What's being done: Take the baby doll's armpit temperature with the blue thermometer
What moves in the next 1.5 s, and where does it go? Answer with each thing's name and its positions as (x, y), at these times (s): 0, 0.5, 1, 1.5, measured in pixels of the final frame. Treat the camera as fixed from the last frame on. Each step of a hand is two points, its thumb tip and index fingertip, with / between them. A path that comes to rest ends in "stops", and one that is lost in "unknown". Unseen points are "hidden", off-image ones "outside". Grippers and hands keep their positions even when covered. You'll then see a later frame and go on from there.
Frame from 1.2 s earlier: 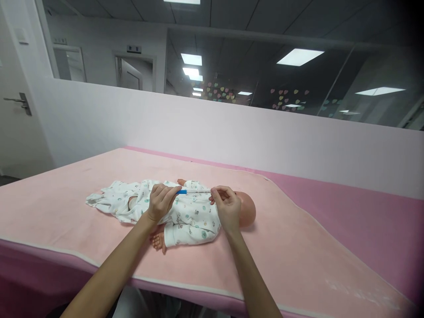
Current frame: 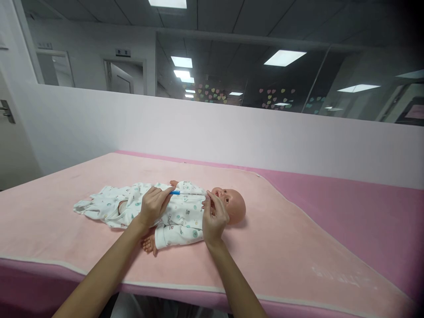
clear thermometer with blue end: (188, 194) (188, 195) (193, 201) (197, 180)
left hand: (169, 195)/(174, 188) (170, 195)/(175, 188) (178, 202)/(183, 195) (181, 201)/(182, 190)
right hand: (208, 199)/(206, 192) (202, 200)/(206, 198) (196, 188)/(200, 200) (201, 163)/(212, 177)

